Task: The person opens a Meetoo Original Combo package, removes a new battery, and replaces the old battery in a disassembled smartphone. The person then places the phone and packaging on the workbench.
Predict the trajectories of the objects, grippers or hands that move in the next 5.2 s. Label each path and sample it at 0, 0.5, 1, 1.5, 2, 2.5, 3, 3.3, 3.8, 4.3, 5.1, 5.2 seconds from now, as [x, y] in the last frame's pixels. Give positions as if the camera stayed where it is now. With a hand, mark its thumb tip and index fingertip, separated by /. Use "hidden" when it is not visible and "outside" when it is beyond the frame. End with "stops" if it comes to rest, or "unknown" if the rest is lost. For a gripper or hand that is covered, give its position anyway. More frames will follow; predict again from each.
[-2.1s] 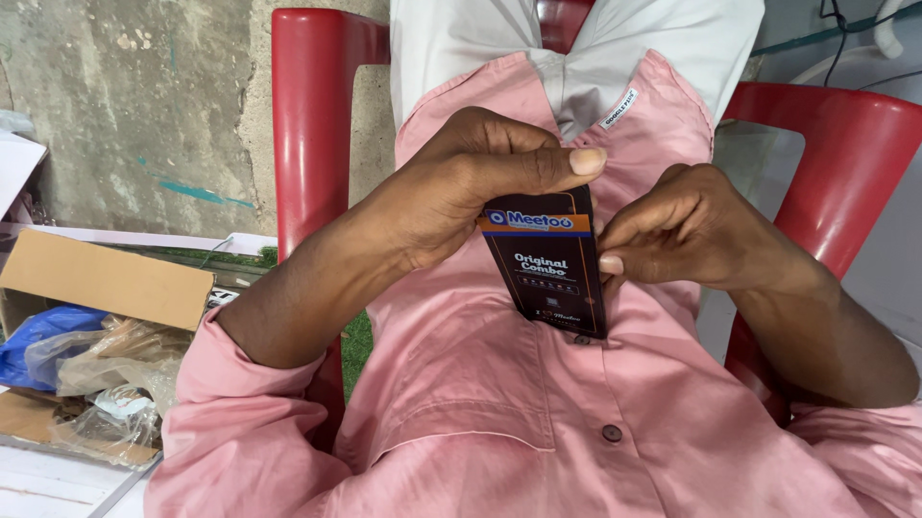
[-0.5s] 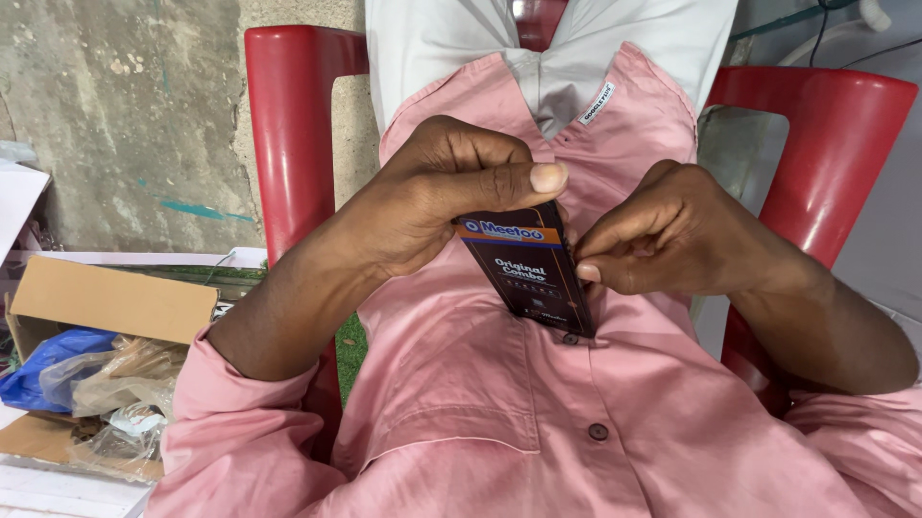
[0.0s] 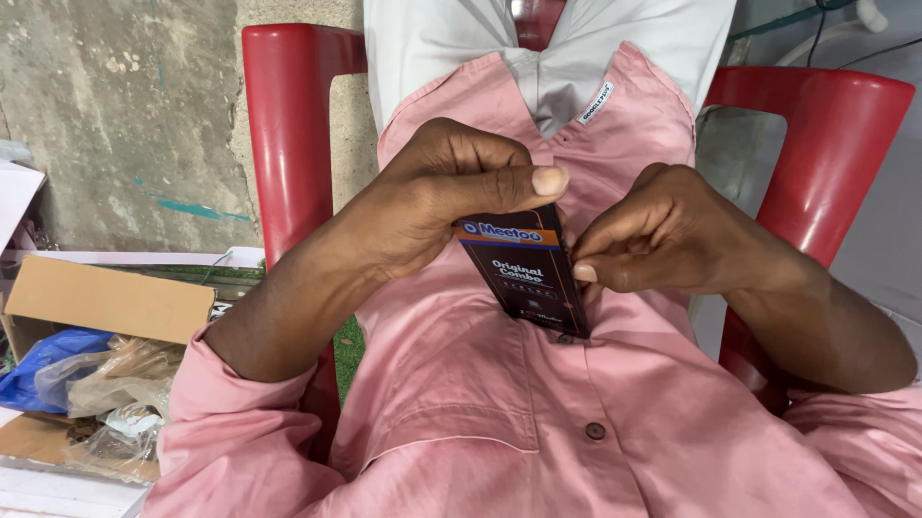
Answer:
opened smartphone with Meetoo screen film: [524, 269] [524, 268] [524, 270] [523, 270] [520, 267] [510, 223] [537, 188] [574, 148] [612, 89] [540, 204] [602, 130] [639, 89]
left hand: [541, 174]/[523, 225] [541, 169]/[523, 222] [541, 171]/[528, 220] [543, 175]/[517, 223] [538, 165]/[527, 216] [501, 94]/[523, 150] [415, 23]/[523, 99] [460, 32]/[515, 118] outside/[581, 40] [432, 77]/[516, 147] outside outside
right hand: [591, 271]/[575, 266] [589, 267]/[584, 267] [590, 268]/[586, 266] [589, 269]/[584, 269] [588, 261]/[583, 259] [588, 249]/[565, 214] [616, 216]/[590, 181] [653, 178]/[626, 138] [677, 137]/[651, 100] [611, 232]/[589, 201] [666, 171]/[643, 123] [701, 138]/[675, 84]

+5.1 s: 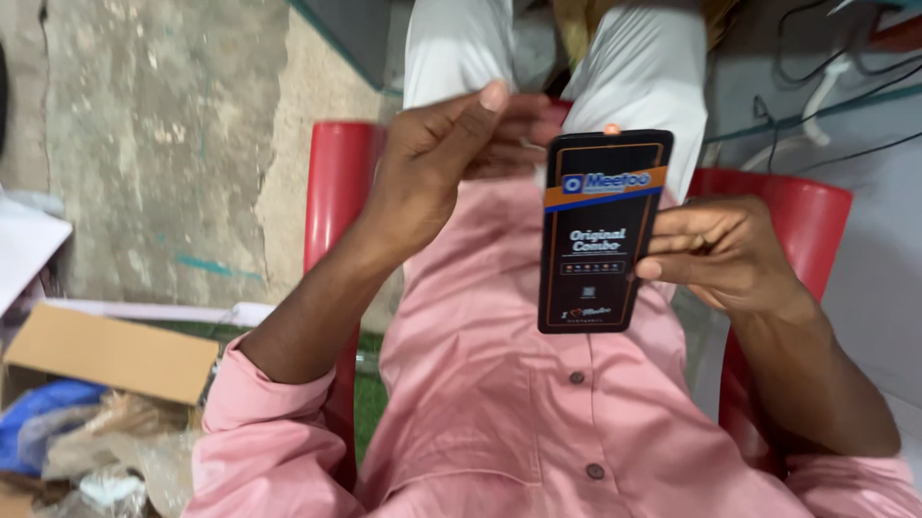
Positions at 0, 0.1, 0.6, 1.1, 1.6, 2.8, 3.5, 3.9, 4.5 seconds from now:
opened smartphone with Meetoo screen film: [601, 230] [629, 201] outside outside outside outside outside outside outside
left hand: [487, 88]/[546, 102] [535, 10]/outside outside outside outside outside outside outside outside
right hand: [653, 266]/[634, 227] [680, 242]/[658, 200] outside outside outside outside outside outside outside

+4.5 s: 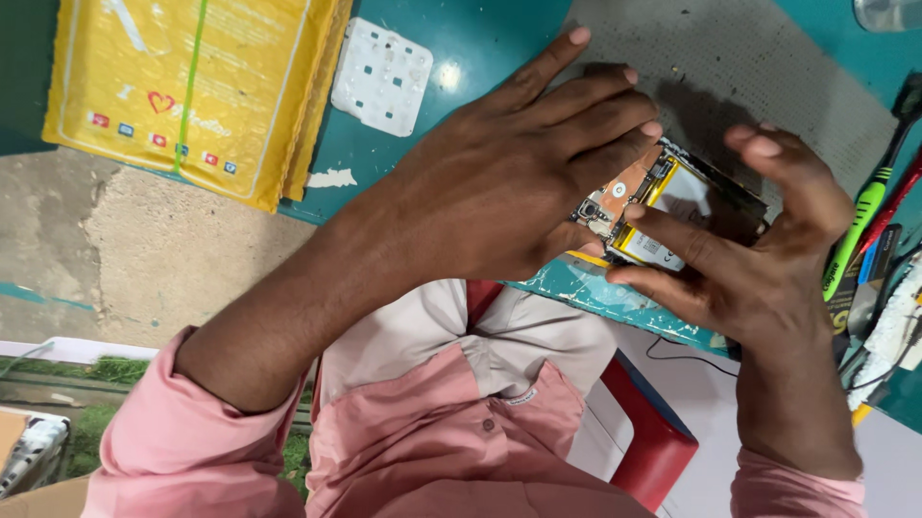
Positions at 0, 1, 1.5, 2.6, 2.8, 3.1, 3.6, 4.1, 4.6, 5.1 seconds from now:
opened smartphone with Meetoo screen film: [657, 206] [662, 210] [656, 217] [659, 219] [662, 223] [661, 219] [664, 219] [677, 240] [693, 242] [696, 241]
left hand: [577, 242]/[649, 135] [573, 238]/[647, 143] [586, 242]/[652, 135] [609, 277]/[656, 134] [612, 282]/[662, 134] [610, 286]/[662, 133] [595, 278]/[661, 131] [600, 293]/[678, 152] [594, 279]/[681, 160] [588, 276]/[685, 167]
right hand: [615, 277]/[648, 216] [612, 275]/[639, 236] [623, 279]/[682, 177] [626, 282]/[674, 188] [629, 295]/[678, 186] [631, 292]/[680, 182] [622, 273]/[672, 188] [668, 319]/[731, 213] [690, 315]/[753, 258] [688, 316]/[747, 275]

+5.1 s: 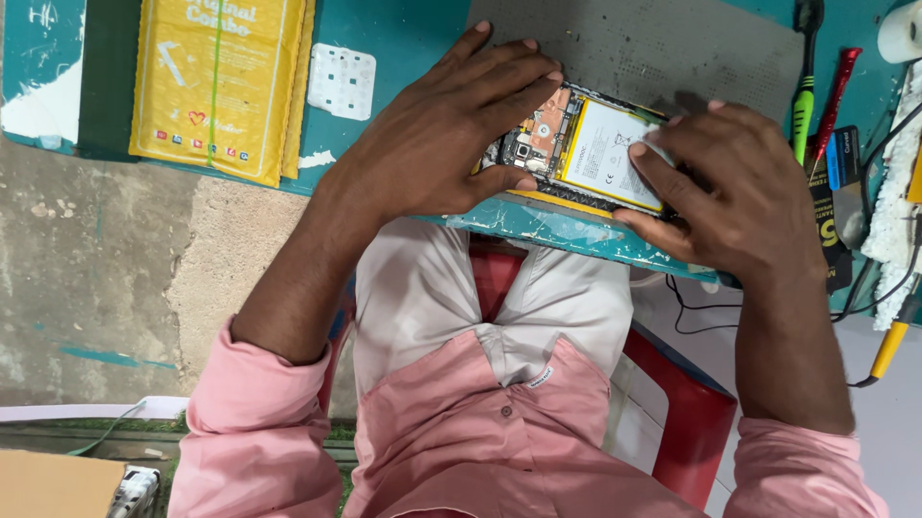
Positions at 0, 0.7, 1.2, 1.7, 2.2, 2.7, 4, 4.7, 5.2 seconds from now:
opened smartphone with Meetoo screen film: [591, 141] [600, 141] [620, 121] [667, 44] [704, 187] outside outside outside outside
left hand: [518, 192]/[556, 81] [533, 191]/[560, 75] [525, 125]/[578, 67] [579, 20]/[581, 0] [713, 133]/[729, 103] [560, 506]/[567, 505] outside outside outside
right hand: [615, 214]/[637, 158] [628, 200]/[655, 151] [674, 159]/[687, 120] [743, 33]/[739, 9] [779, 191]/[754, 173] outside/[575, 500] outside outside outside

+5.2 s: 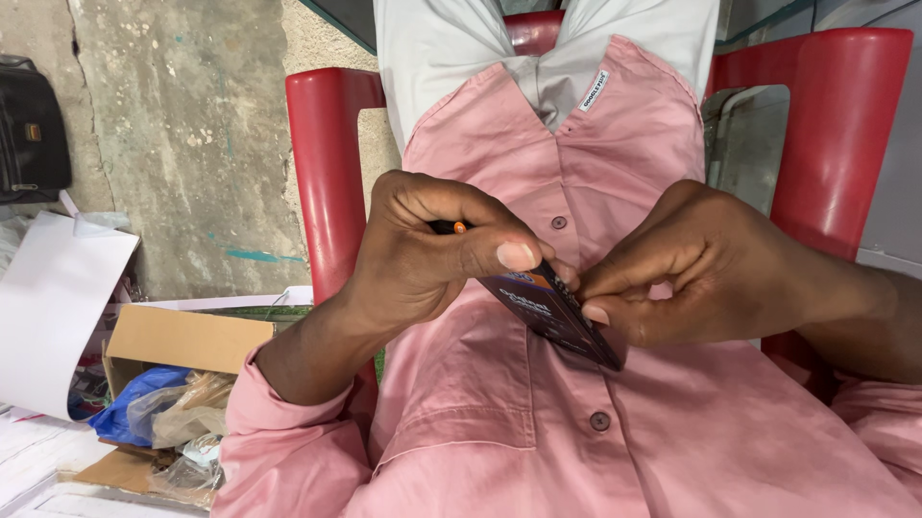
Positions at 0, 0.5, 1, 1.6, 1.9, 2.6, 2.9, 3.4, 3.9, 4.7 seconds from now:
opened smartphone with Meetoo screen film: [545, 302] [541, 297] [527, 299] [533, 293] [534, 293] [531, 286] [530, 285] [524, 285] [517, 285] [513, 288]
left hand: [518, 249]/[529, 247] [507, 228]/[532, 239] [492, 220]/[529, 229] [500, 216]/[532, 230] [502, 218]/[534, 231] [505, 206]/[533, 220] [504, 199]/[532, 220] [504, 194]/[528, 215] [490, 193]/[523, 224] [488, 197]/[517, 225]
right hand: [598, 316]/[575, 305] [593, 312]/[579, 308] [587, 305]/[577, 302] [592, 302]/[575, 296] [592, 303]/[574, 297] [587, 291]/[578, 290] [588, 289]/[578, 290] [588, 282]/[580, 287] [593, 276]/[585, 281] [592, 275]/[582, 276]

